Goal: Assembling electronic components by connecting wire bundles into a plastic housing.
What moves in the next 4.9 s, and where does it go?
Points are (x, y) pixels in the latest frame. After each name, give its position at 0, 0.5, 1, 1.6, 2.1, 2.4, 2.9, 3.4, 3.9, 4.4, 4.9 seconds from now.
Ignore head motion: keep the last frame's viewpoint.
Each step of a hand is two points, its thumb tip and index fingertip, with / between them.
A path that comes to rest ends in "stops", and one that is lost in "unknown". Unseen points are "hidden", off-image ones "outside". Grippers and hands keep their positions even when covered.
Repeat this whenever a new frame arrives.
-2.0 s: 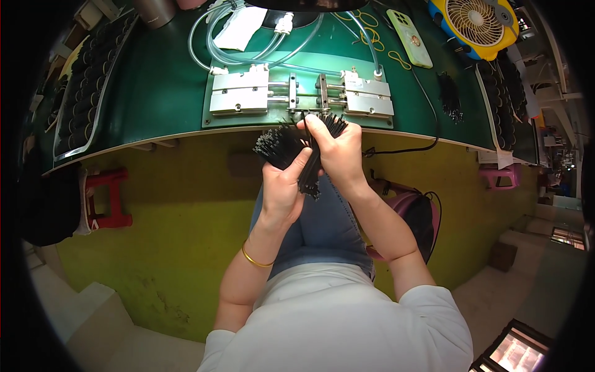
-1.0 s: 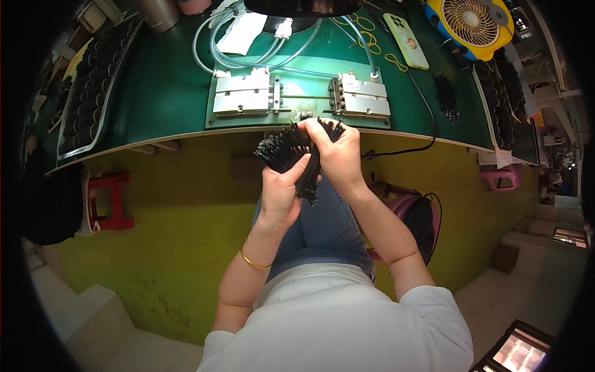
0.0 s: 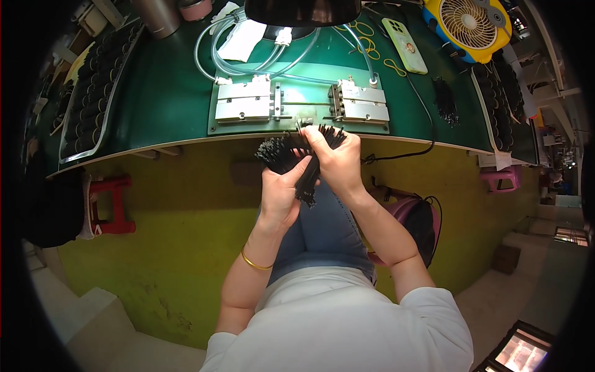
bundle of black wires: (282, 155) (282, 154) (284, 155) (282, 157) (282, 155) (281, 156) (281, 156) (281, 167) (281, 163) (281, 156) (278, 174)
smaller bundle of black wires: (324, 149) (326, 147) (325, 150) (323, 148) (324, 147) (325, 149) (325, 146) (329, 155) (327, 154) (324, 147) (333, 179)
left hand: (308, 157)/(309, 152) (310, 156)/(311, 152) (307, 158)/(312, 154) (306, 157)/(309, 155) (306, 156)/(310, 154) (306, 157)/(307, 153) (309, 155)/(308, 153) (308, 164)/(308, 160) (309, 163)/(309, 158) (309, 156)/(308, 153) (297, 172)/(303, 168)
right hand: (308, 131)/(302, 137) (311, 127)/(306, 138) (305, 131)/(301, 138) (307, 126)/(302, 134) (307, 128)/(303, 137) (308, 129)/(301, 135) (308, 125)/(302, 134) (311, 137)/(306, 144) (309, 135)/(302, 140) (309, 125)/(303, 133) (315, 158)/(311, 169)

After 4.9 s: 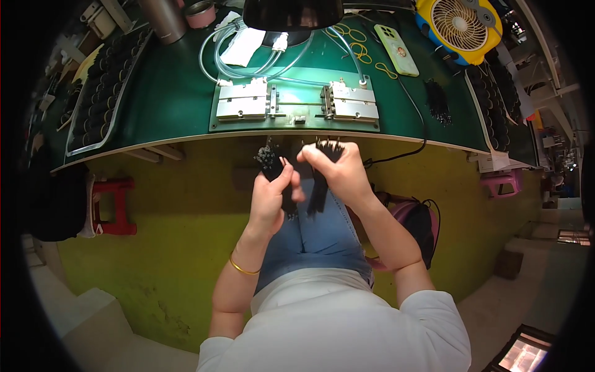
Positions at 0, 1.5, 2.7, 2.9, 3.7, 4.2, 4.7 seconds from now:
bundle of black wires: (272, 167) (307, 260) (283, 270) (284, 276) (272, 247) (305, 245) (313, 246)
smaller bundle of black wires: (324, 171) (379, 278) (368, 260) (367, 265) (390, 185) (437, 99) (437, 99)
left hand: (291, 165)/(296, 162) (346, 260)/(349, 251) (326, 253)/(320, 251) (324, 258)/(318, 257) (314, 242)/(305, 241) (326, 251)/(322, 251) (333, 255)/(330, 253)
right hand: (307, 151)/(303, 162) (360, 278)/(356, 283) (341, 255)/(344, 267) (338, 261)/(341, 272) (373, 157)/(378, 173) (434, 70)/(443, 68) (498, 170)/(506, 153)

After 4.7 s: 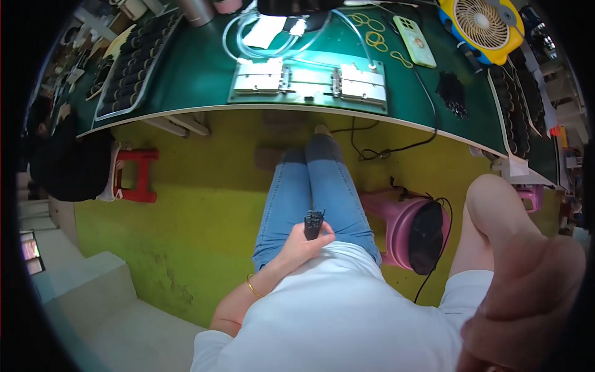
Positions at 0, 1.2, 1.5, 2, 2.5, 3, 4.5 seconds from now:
bundle of black wires: (313, 225) (317, 229) (321, 231) (316, 232) (317, 224) (323, 228) (292, 133)
left hand: (332, 236)/(329, 235) (334, 240)/(333, 240) (333, 240)/(336, 242) (331, 239)/(334, 243) (330, 226)/(331, 227) (330, 237)/(331, 233) (310, 136)/(313, 131)
right hand: (486, 152)/(493, 133) (498, 215)/(504, 199) (518, 236)/(521, 225) (529, 272)/(529, 263) (303, 220)/(298, 226) (298, 204)/(295, 191) (311, 107)/(303, 115)

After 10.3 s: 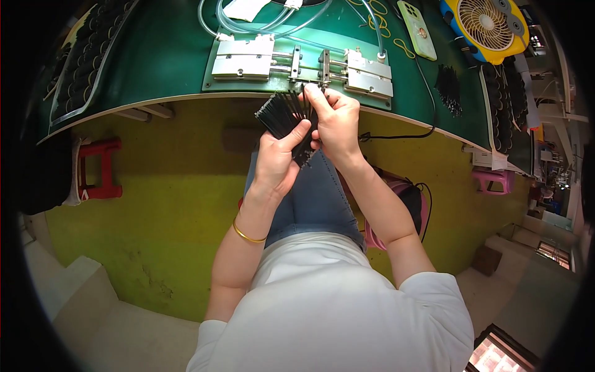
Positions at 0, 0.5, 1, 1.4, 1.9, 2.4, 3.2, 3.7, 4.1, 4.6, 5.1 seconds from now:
bundle of black wires: (285, 117) (282, 118) (283, 117) (281, 118) (282, 120) (282, 119) (281, 116) (281, 116) (307, 131) (292, 131) (300, 135)
left hand: (305, 120)/(307, 115) (304, 122)/(303, 117) (305, 121)/(306, 116) (306, 121)/(305, 116) (307, 122)/(304, 118) (310, 121)/(304, 120) (306, 125)/(306, 118) (306, 126)/(308, 116) (325, 137)/(324, 129) (311, 130)/(313, 124) (323, 139)/(323, 132)
right hand: (310, 87)/(302, 100) (311, 87)/(302, 99) (309, 88)/(303, 103) (311, 89)/(303, 100) (309, 89)/(302, 103) (311, 89)/(304, 100) (312, 89)/(303, 103) (310, 85)/(302, 100) (329, 102)/(321, 112) (312, 95)/(306, 107) (320, 106)/(317, 114)

